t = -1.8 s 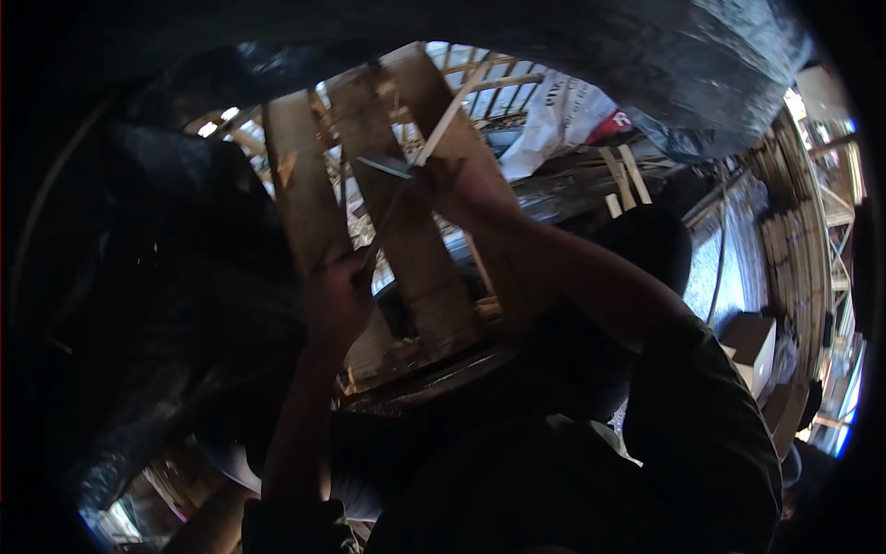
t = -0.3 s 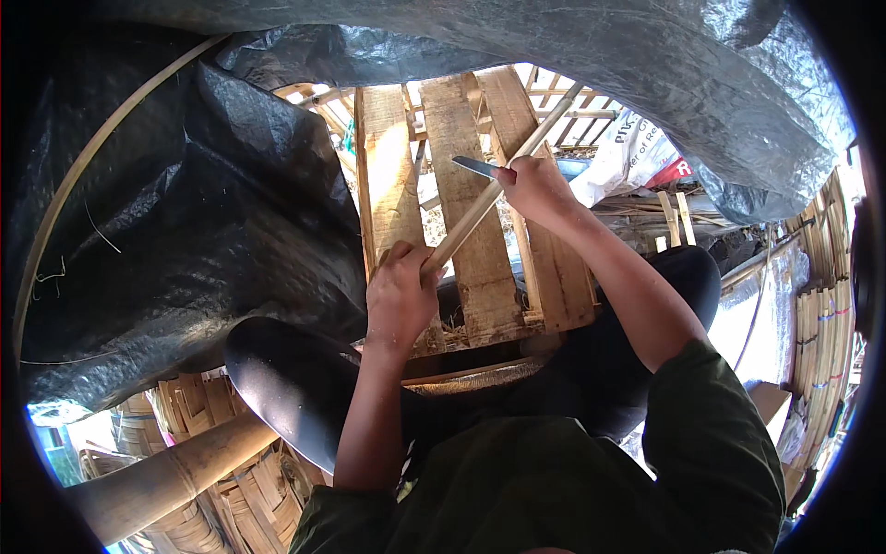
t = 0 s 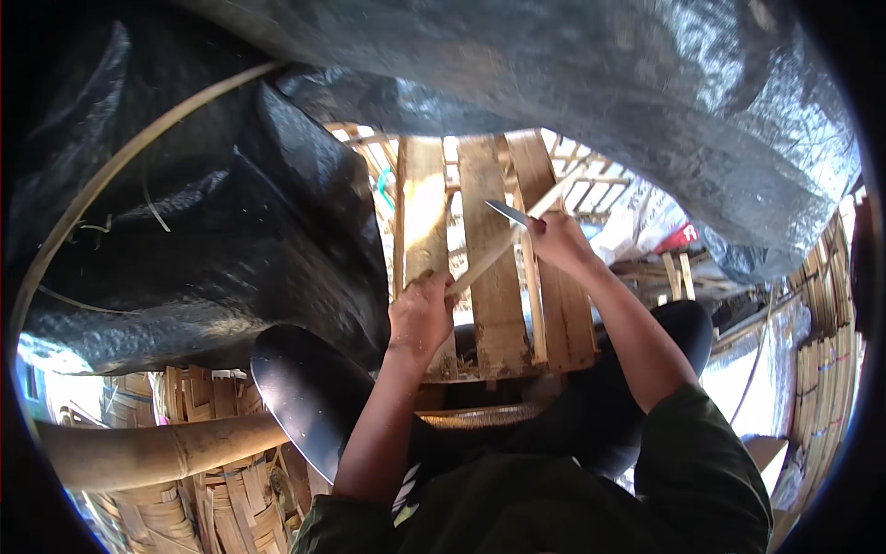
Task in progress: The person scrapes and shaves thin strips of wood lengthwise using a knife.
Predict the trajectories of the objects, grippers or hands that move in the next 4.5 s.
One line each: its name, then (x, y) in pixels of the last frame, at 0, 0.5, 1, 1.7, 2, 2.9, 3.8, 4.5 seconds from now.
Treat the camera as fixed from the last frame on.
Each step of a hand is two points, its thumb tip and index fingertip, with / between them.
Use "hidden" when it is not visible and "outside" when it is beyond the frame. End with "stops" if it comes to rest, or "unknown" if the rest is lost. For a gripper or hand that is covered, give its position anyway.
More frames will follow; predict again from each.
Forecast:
thin bamboo strip: (507, 240) (509, 227) (513, 224) (513, 224) (514, 224) (501, 231) (445, 307) (463, 224)
knife with pink handle: (515, 216) (528, 210) (529, 205) (500, 224) (502, 219) (531, 210) (517, 220) (533, 190)
left hand: (453, 296)/(448, 284) (452, 282)/(447, 280) (450, 288)/(448, 287) (454, 289)/(456, 282) (454, 283)/(455, 277) (428, 294)/(429, 287) (272, 446)/(270, 428) (337, 349)/(337, 337)
right hand: (530, 218)/(540, 229) (534, 220)/(541, 227) (540, 211)/(547, 225) (517, 226)/(525, 240) (520, 221)/(529, 236) (542, 218)/(551, 233) (515, 233)/(533, 248) (552, 206)/(556, 208)

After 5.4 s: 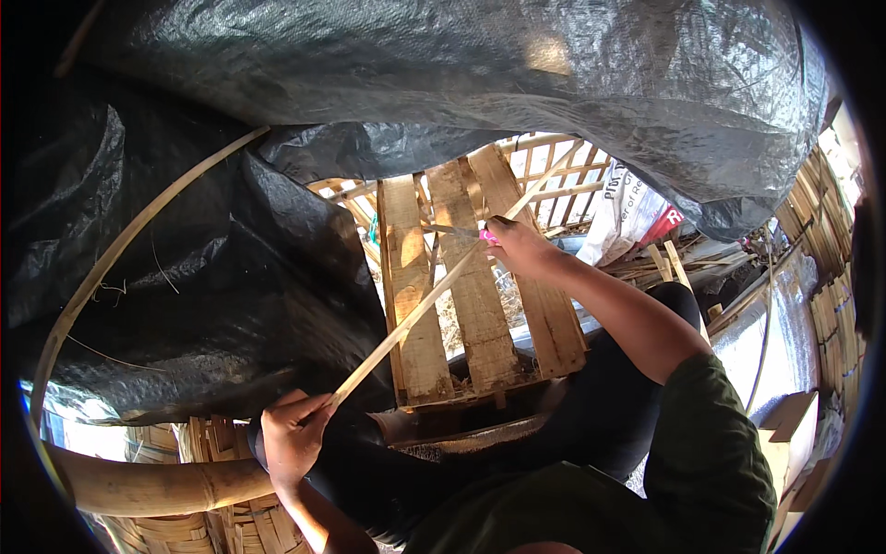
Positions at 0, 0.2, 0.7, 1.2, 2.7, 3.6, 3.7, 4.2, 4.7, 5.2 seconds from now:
thin bamboo strip: (450, 278) (446, 284) (446, 274) (451, 248) (456, 275) (450, 280) (451, 278) (462, 278) (473, 269) (493, 287)
knife with pink handle: (468, 234) (463, 240) (462, 242) (471, 230) (481, 240) (475, 248) (474, 247) (478, 249) (496, 231) (504, 243)
left hand: (332, 408)/(327, 396) (320, 431)/(313, 417) (331, 425)/(325, 412) (351, 371)/(348, 360) (383, 366)/(379, 365) (394, 370)/(394, 370) (393, 369)/(393, 369) (396, 375)/(392, 380) (393, 383)/(392, 380) (358, 370)/(366, 360)
right hand: (489, 252)/(491, 235) (482, 257)/(484, 240) (484, 263)/(482, 218) (486, 251)/(485, 212) (480, 244)/(495, 251) (480, 252)/(494, 262) (480, 252)/(493, 264) (483, 254)/(493, 264) (513, 234)/(523, 239) (518, 241)/(531, 250)

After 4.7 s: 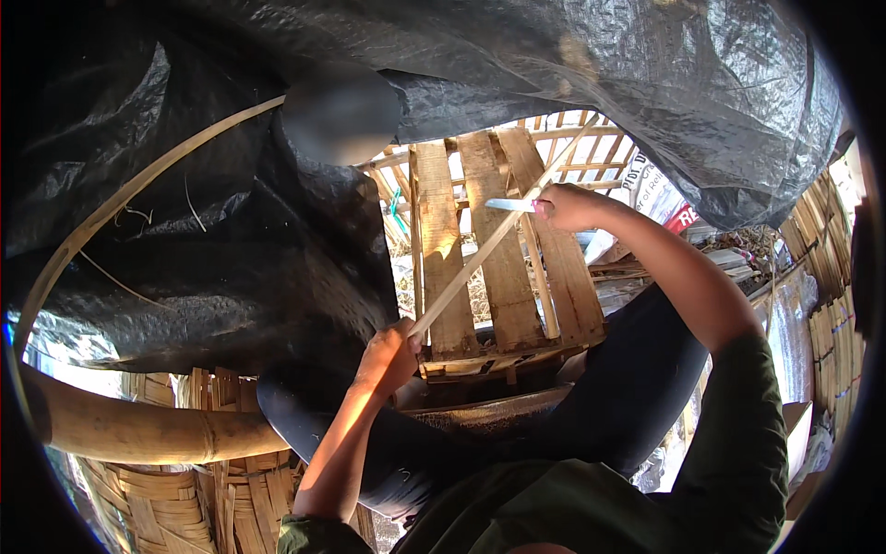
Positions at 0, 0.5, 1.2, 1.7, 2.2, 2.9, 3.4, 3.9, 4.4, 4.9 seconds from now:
thin bamboo strip: (498, 235) (518, 251) (517, 244) (528, 239) (537, 237) (537, 234) (541, 235) (533, 234) (539, 238) (548, 235)
knife with pink handle: (521, 205) (528, 216) (545, 219) (527, 230) (571, 219) (562, 215) (572, 216) (542, 229) (561, 224) (563, 226)
left hand: (411, 342)/(410, 340) (382, 321)/(391, 312) (424, 276)/(434, 268) (466, 278)/(457, 272) (471, 274)/(466, 268) (470, 266)/(468, 262) (472, 270)/(468, 266) (471, 269)/(467, 267) (478, 269)/(475, 265) (479, 271)/(475, 261)
right hand: (537, 208)/(545, 215) (541, 214)/(552, 225) (551, 240)/(557, 226) (540, 241)/(542, 230) (577, 222)/(583, 244) (569, 220)/(576, 239) (571, 220)/(581, 241) (556, 230)/(564, 251) (574, 227)/(580, 241) (576, 235)/(582, 250)

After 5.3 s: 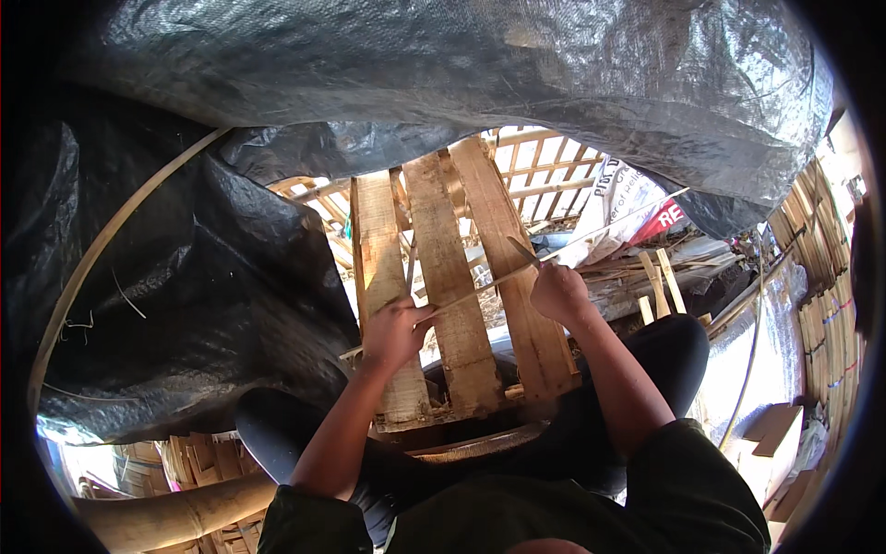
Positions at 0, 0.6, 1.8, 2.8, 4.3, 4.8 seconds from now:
thin bamboo strip: (509, 276) (519, 269) (505, 281) (511, 281) (506, 292) (512, 295)
knife with pink handle: (529, 256) (531, 253) (518, 261) (490, 277) (527, 255) (531, 258)
left hand: (432, 324)/(432, 313) (432, 315)/(435, 306) (422, 319)/(412, 317) (431, 321)/(425, 318) (419, 337)/(405, 343) (418, 348)/(410, 346)
right hand: (542, 287)/(545, 280) (538, 280)/(539, 275) (529, 264)/(536, 289) (507, 282)/(508, 280) (531, 270)/(546, 283) (534, 266)/(545, 279)

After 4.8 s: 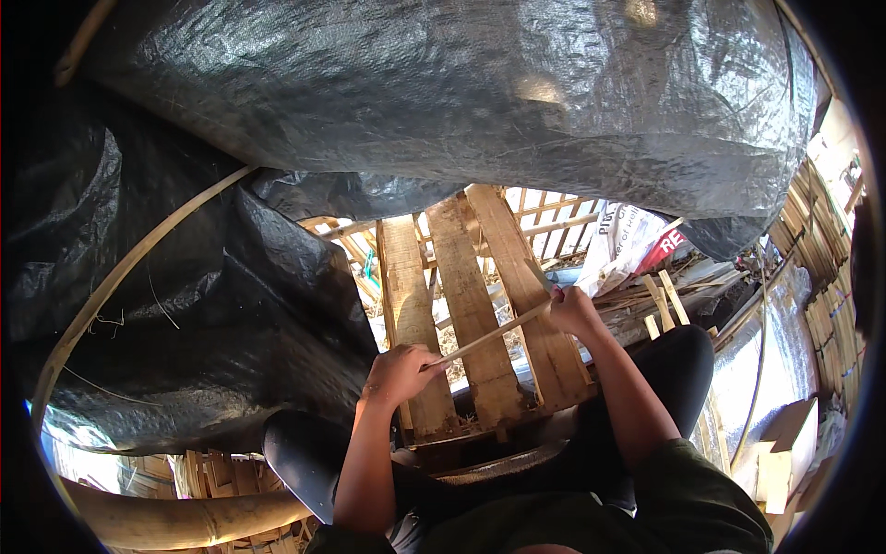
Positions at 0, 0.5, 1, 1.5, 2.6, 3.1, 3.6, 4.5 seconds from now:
thin bamboo strip: (530, 314) (523, 311) (528, 318) (532, 319) (518, 288) (529, 284) (524, 286) (513, 295)
knife with pink handle: (545, 284) (528, 290) (531, 299) (563, 294) (534, 281) (543, 266) (535, 265) (521, 276)
left hand: (446, 365)/(437, 365) (440, 359)/(433, 360) (446, 360)/(440, 361) (446, 362)/(442, 361) (406, 369)/(406, 363) (438, 357)/(433, 356) (438, 356)/(429, 360) (436, 360)/(428, 361)
right hand: (548, 290)/(558, 303) (546, 293)/(554, 310) (546, 300)/(559, 320) (560, 288)/(572, 308) (549, 283)/(561, 298) (560, 267)/(569, 277) (545, 269)/(557, 285) (531, 278)/(544, 291)

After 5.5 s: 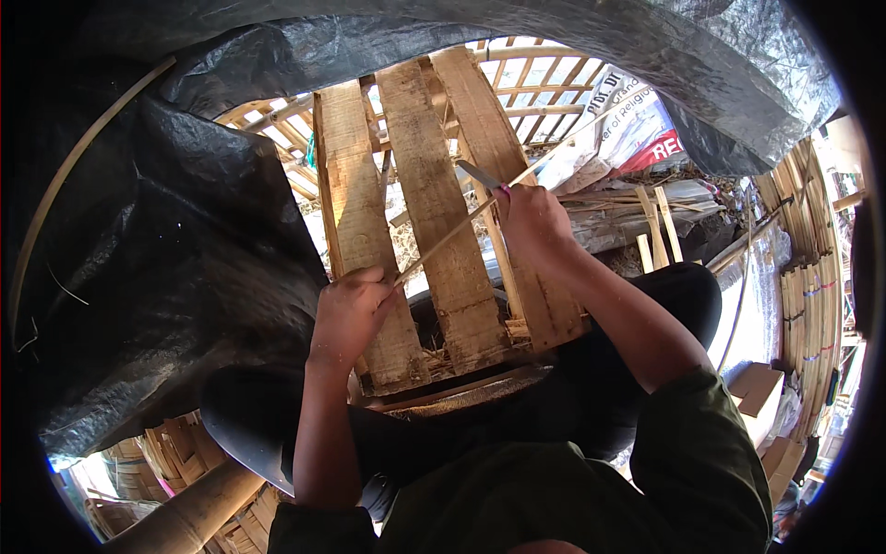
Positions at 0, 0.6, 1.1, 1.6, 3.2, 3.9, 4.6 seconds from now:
thin bamboo strip: (485, 205) (493, 201) (480, 207) (478, 207) (488, 203) (487, 205) (506, 188)
knife with pink handle: (489, 183) (510, 167) (486, 184) (484, 186) (492, 164) (459, 165) (511, 91)
left hand: (395, 289)/(387, 288) (396, 285)/(385, 289) (398, 283)/(386, 288) stops
right hand: (499, 187)/(516, 213) (514, 181)/(529, 204) (504, 188)/(519, 210) (500, 193)/(517, 209) (524, 171)/(531, 182) (483, 152)/(481, 149) (520, 95)/(524, 95)

